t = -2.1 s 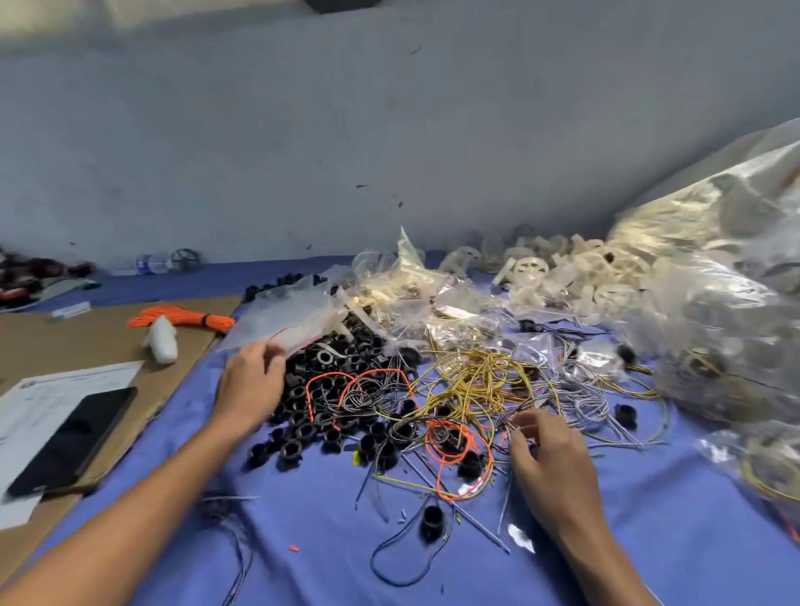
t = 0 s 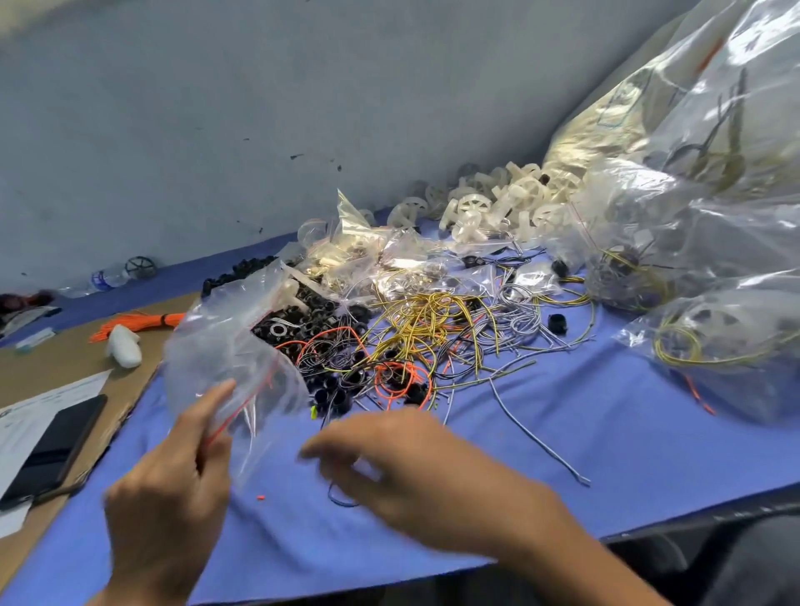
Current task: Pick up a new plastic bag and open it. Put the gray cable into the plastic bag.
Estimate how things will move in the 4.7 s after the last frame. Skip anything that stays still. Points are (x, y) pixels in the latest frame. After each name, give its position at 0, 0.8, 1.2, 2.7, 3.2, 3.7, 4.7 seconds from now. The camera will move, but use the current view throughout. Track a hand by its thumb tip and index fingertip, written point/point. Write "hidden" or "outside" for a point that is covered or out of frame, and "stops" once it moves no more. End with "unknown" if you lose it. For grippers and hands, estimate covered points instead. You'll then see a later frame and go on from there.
clear zip bag with red seal: (235, 381) (243, 425) (266, 393) hidden hidden (247, 388) (276, 412)
coiled gray cable: (515, 319) (522, 319) (526, 320) hidden hidden (234, 391) (268, 416)
left hand: (216, 424)/(223, 384) (326, 450)/(307, 401) (254, 398)/(249, 357) unknown
right hand: (333, 465)/(299, 454) (522, 318)/(516, 305) (541, 299)/(539, 295) unknown

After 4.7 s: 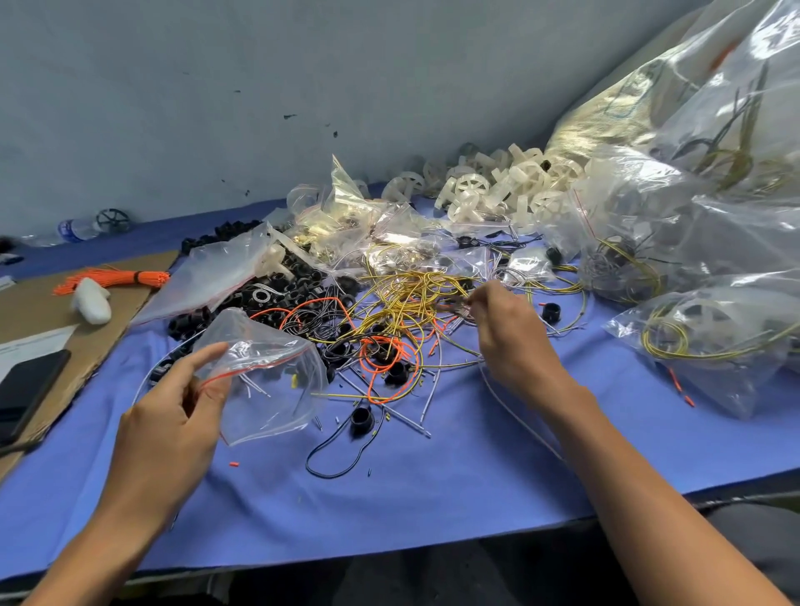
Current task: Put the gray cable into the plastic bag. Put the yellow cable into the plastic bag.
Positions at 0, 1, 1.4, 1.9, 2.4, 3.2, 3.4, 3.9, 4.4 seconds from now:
clear zip bag with red seal: (256, 377) (278, 381) (293, 376) (298, 394) (294, 409) (288, 409) (288, 408) (299, 392) (304, 355)
coiled gray cable: (248, 381) (260, 388) (209, 399) (250, 421) (240, 429) (234, 441) (230, 443) hidden hidden
coiled black cable: (455, 305) (477, 304) (385, 382) (372, 384) (321, 417) (347, 420) (347, 419) (327, 398) (314, 355)
coiled yellow cable: hidden hidden hidden (457, 355) (457, 355) (457, 355) (458, 388) (463, 337) (515, 296)
left hand: (224, 376)/(232, 349) (246, 373)/(252, 346) (314, 365)/(315, 335) (363, 396)/(372, 356) (417, 436)/(424, 381) (349, 410)/(343, 358) (340, 410)/(338, 358) (314, 389)/(315, 343) (288, 352)/(283, 315)
right hand: (478, 307)/(472, 306) (471, 291)/(465, 284) (402, 358)/(404, 367) (375, 384)/(362, 381) (374, 418)/(366, 410) (528, 281)/(518, 291) (479, 360)/(466, 361) (475, 337)/(474, 337) (523, 268)/(515, 273)

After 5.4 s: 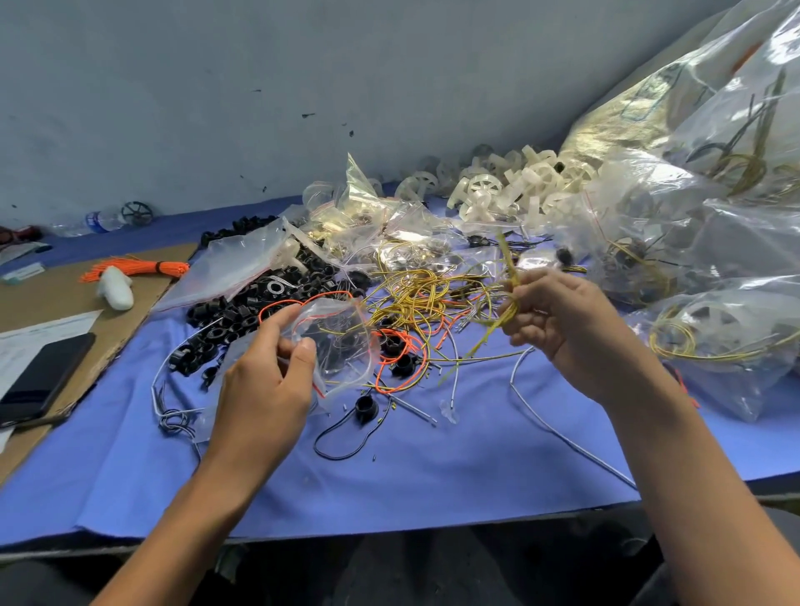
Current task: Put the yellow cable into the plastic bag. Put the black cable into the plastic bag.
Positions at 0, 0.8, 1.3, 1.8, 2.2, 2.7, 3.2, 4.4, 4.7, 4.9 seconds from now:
clear zip bag with red seal: (312, 352) (281, 392) (315, 363) (342, 366) (247, 330) (197, 310) (222, 372) hidden hidden hidden
coiled yellow cable: (505, 306) (405, 381) (362, 376) (314, 370) (271, 365) (141, 391) (187, 433) hidden hidden hidden
black plastic ring: (406, 365) (406, 365) (406, 365) (406, 365) (405, 365) (403, 365) (226, 358) hidden hidden hidden
left hand: (306, 339)/(303, 305) (374, 364)/(369, 359) (423, 428)/(440, 403) (342, 379)/(368, 344) (180, 259)/(195, 251) (130, 221)/(149, 211) (197, 282)/(213, 271) unknown
right hand: (515, 294)/(513, 287) (361, 414)/(350, 402) unknown

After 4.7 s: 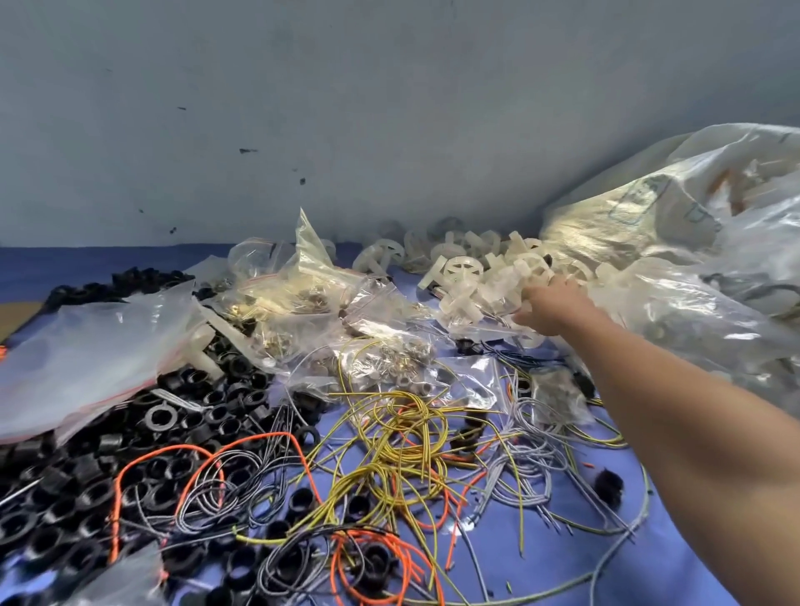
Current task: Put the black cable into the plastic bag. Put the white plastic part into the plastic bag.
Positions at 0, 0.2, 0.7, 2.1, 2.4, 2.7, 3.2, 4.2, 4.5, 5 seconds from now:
small packet of metal hardware: hidden hidden hidden hidden hidden (351, 422) (351, 422) (351, 422) (351, 422) (354, 365)

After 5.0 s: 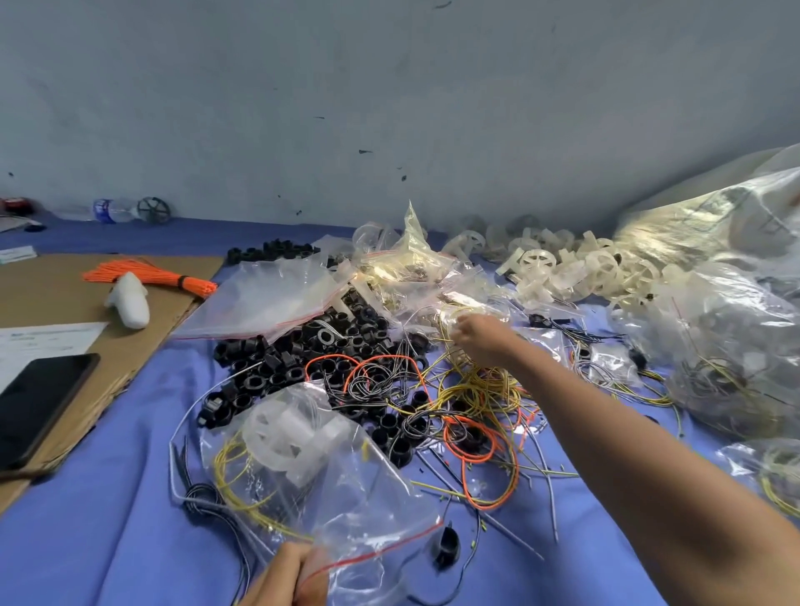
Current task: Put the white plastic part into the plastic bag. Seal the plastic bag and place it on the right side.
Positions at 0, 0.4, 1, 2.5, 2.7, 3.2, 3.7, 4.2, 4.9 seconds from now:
clear zip bag with red seal: (322, 503) (323, 499) (305, 519) (268, 402) (286, 426) (400, 504) (404, 546) (393, 537) (382, 587)
coiled black cable: hidden hidden hidden (246, 503) (282, 533) outside outside outside outside
coiled yellow cable: (232, 496) (234, 491) (210, 519) (258, 466) (253, 510) (362, 601) outside (369, 601) outside
white plastic wheel parts: (289, 444) (290, 443) (275, 474) (270, 449) (288, 470) (395, 551) (399, 582) (386, 564) outside
small packet of metal hardware: (460, 315) (494, 288) outside hidden (321, 500) outside outside outside outside
right hand: (459, 330)/(470, 348) (534, 261)/(522, 266) (644, 559)/(561, 490) (400, 306)/(382, 308) (413, 269)/(396, 274) (513, 312)/(493, 300) (323, 397)/(334, 395) (346, 403)/(355, 395) (385, 451)/(392, 443)

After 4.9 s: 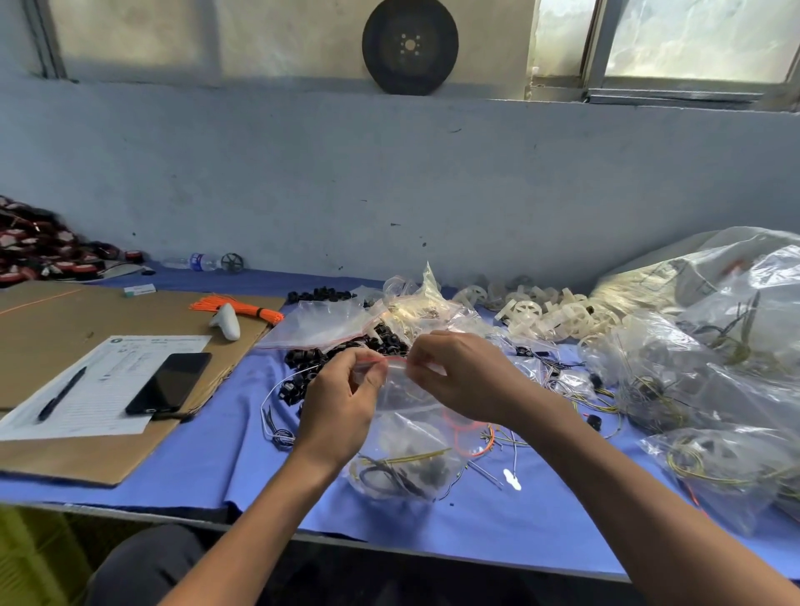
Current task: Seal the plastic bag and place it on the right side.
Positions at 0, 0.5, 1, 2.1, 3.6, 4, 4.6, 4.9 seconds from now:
clear zip bag with red seal: (402, 431) (406, 417) (406, 426) (394, 417) (401, 431) (397, 426) (397, 423) (392, 422)
coiled yellow cable: (398, 461) (398, 443) (402, 451) (393, 444) (394, 454) stops
white plastic wheel parts: (400, 444) (398, 432) (402, 438) (387, 433) (393, 445) (392, 442) stops
small packet of metal hardware: (425, 469) (423, 453) (427, 460) (412, 456) stops
left hand: (383, 364)/(385, 364) (360, 348)/(360, 348) (379, 354)/(378, 350) (346, 351)/(345, 349) (449, 363)/(443, 359) (423, 361)/(419, 359) (370, 361)/(366, 360) (334, 363)/(332, 364)
right hand: (407, 367)/(410, 368) (442, 350)/(444, 347) (382, 354)/(384, 349) (457, 366)/(456, 369) (449, 368)/(449, 371) (452, 364)/(452, 366) stops

